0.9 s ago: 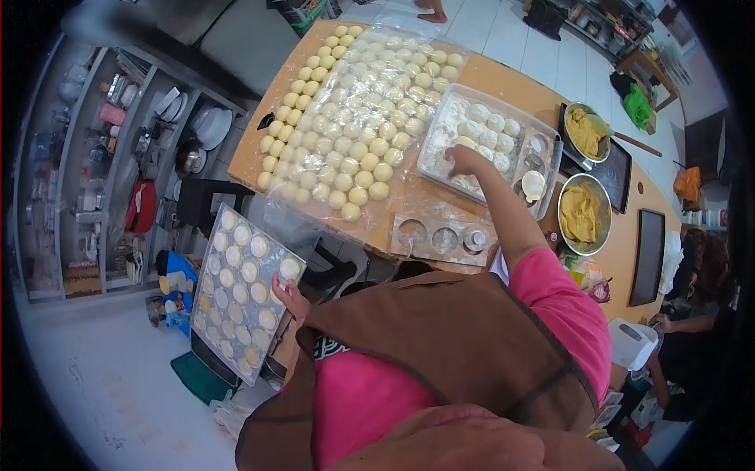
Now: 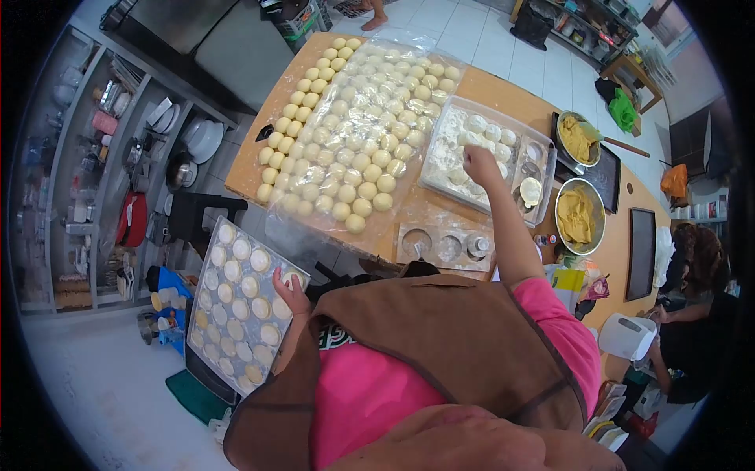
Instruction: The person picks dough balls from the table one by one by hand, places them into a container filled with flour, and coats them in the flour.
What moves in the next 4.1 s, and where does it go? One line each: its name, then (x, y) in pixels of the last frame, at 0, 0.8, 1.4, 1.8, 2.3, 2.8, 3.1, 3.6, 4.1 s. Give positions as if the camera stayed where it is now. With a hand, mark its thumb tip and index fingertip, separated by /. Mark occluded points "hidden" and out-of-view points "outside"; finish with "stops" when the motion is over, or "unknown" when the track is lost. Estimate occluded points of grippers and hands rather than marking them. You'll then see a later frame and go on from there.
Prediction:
pale yellow dough ball: (265, 155) (258, 158) (259, 147) (258, 148) (239, 142) (350, 115) (455, 151) (445, 144) (451, 157)
left hand: (292, 272)/(277, 265) (247, 251)/(234, 245) (252, 245)/(241, 240) (251, 240)/(241, 236) (250, 237)/(240, 232) (257, 231)/(246, 222) (278, 222)/(265, 208) (298, 252)/(278, 237) (302, 237)/(284, 221)
right hand: (472, 163)/(466, 151) (260, 161)/(250, 153) (257, 159)/(252, 154) (259, 157)/(251, 151) (241, 145)/(231, 139) (346, 120)/(344, 104) (447, 153)/(451, 139) (432, 147)/(438, 134) (446, 158)/(444, 156)

